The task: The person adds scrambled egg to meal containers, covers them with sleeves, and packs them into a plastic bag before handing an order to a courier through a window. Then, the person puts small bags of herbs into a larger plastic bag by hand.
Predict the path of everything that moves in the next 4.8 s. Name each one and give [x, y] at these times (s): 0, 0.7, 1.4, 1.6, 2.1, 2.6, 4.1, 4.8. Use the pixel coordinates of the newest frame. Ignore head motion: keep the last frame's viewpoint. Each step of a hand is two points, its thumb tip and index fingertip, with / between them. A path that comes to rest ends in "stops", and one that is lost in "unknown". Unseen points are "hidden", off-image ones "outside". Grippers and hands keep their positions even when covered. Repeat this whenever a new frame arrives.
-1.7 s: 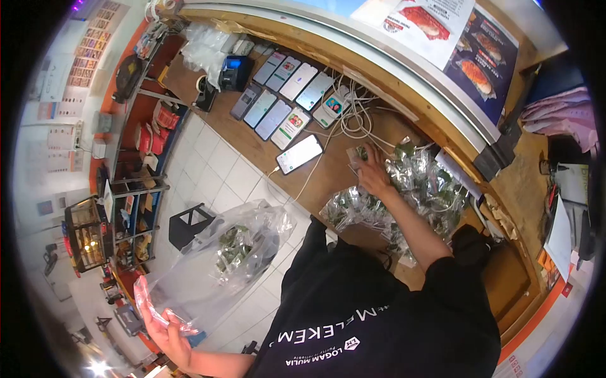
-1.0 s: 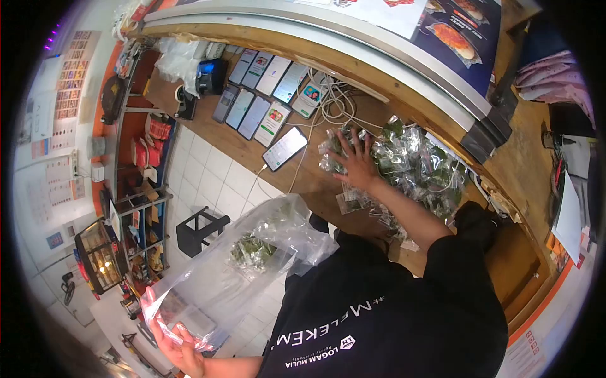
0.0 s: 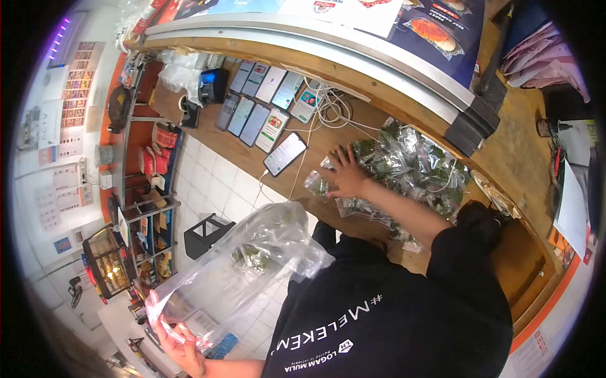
large clear plastic bag: [241, 266] [249, 258] [301, 307] [305, 285] [276, 273] [269, 239] [299, 285] [322, 236]
handful of small herb packets: hidden [401, 154] [400, 155] [384, 193] [301, 214] hidden hidden hidden
handful of small herb packets: hidden [341, 163] [341, 163] [341, 163] [341, 163] [315, 163] hidden hidden
left hand: [186, 335]/[154, 313] [189, 323]/[164, 301] [257, 330]/[223, 267] [258, 285]/[240, 231] [243, 281]/[229, 233] [242, 294]/[249, 282] [261, 281]/[279, 242] [231, 235]/[245, 196]
right hand: [330, 197]/[320, 169] [372, 184]/[374, 158] [402, 147]/[404, 129] [391, 194]/[396, 162] [295, 203]/[310, 184] [300, 189]/[297, 164] [391, 184]/[392, 179] [402, 257]/[419, 231]

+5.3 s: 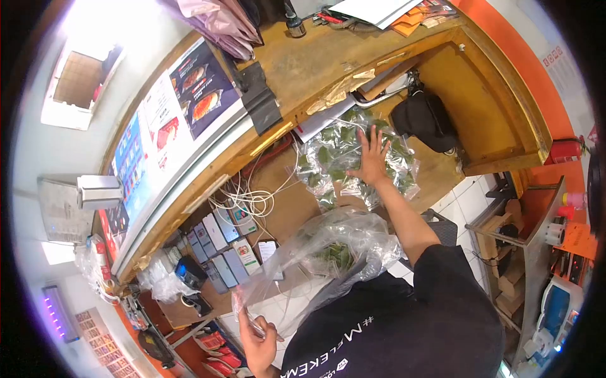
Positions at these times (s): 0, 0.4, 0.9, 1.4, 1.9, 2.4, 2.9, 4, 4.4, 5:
large clear plastic bag: [324, 255] [323, 251] [321, 257] [311, 282] [302, 299] [286, 301] [297, 292] [299, 253] stops
handful of small herb packets: hidden hidden [363, 131] [379, 141] [404, 141] [282, 270] [297, 272] hidden hidden hidden
left hand: [271, 328]/[241, 300] [263, 319]/[234, 295] [267, 319]/[233, 285] [277, 330]/[245, 301] [274, 325]/[240, 296] [266, 322]/[237, 287] [269, 324]/[237, 291] [270, 322]/[251, 292] stops
right hand: [349, 172]/[363, 130] [351, 170]/[353, 125] [349, 149]/[345, 128] [380, 151]/[371, 129] [409, 147]/[399, 117] [308, 275]/[280, 263] [330, 284]/[294, 270] [298, 185]/[293, 179] [305, 166]/[307, 158] [320, 158]/[318, 143]

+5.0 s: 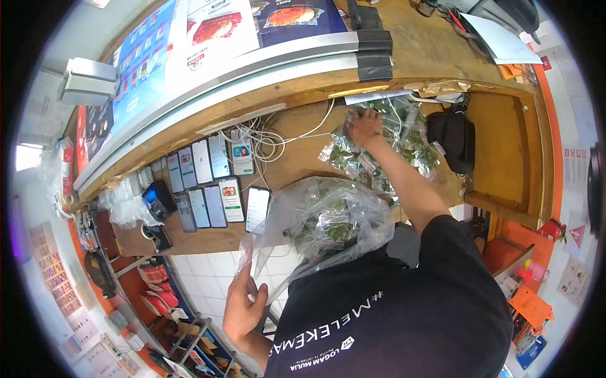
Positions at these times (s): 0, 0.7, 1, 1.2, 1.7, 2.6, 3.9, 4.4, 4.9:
large clear plastic bag: [324, 225] [330, 224] [330, 226] [329, 226] [329, 224] [328, 228] [334, 225] [333, 234] [328, 252]
handful of small herb packets: hidden hidden hidden hidden [398, 119] [398, 119] [410, 125] [415, 125] [435, 155]
white charging cable: [317, 135] [375, 141] [369, 142] [368, 143] [338, 134] [352, 157] stops
left hand: [263, 289]/[250, 256] [263, 289]/[253, 251] [268, 293]/[257, 255] [270, 296]/[261, 260] [266, 291]/[257, 255] [267, 299]/[254, 264] [273, 291]/[259, 255] [276, 290]/[258, 256] [289, 269]/[274, 231]
right hand: [352, 126]/[355, 111] [378, 148]/[372, 136] [367, 152]/[354, 146] [357, 143]/[352, 141] [345, 138]/[342, 129] [315, 172]/[311, 165] [378, 134]/[378, 119] [409, 127]/[411, 115] [427, 155]/[442, 140]

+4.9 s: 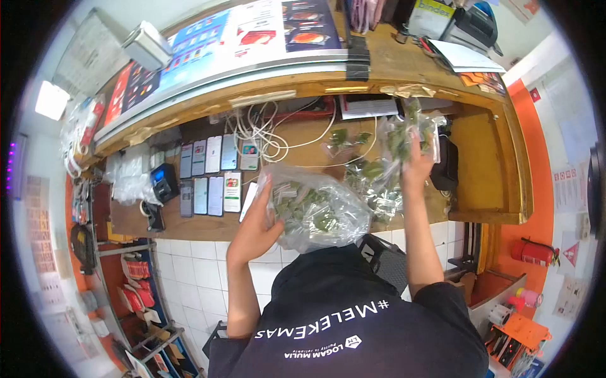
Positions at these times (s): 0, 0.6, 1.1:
large clear plastic bag: [312, 208] [310, 220] [315, 218]
handful of small herb packets: [405, 140] [293, 220] [310, 223]
left hand: [276, 222]/[270, 179] [247, 246]/[244, 202] [246, 245]/[245, 206]
right hand: [400, 143]/[413, 132] [287, 229]/[285, 211] [393, 177]/[393, 169]

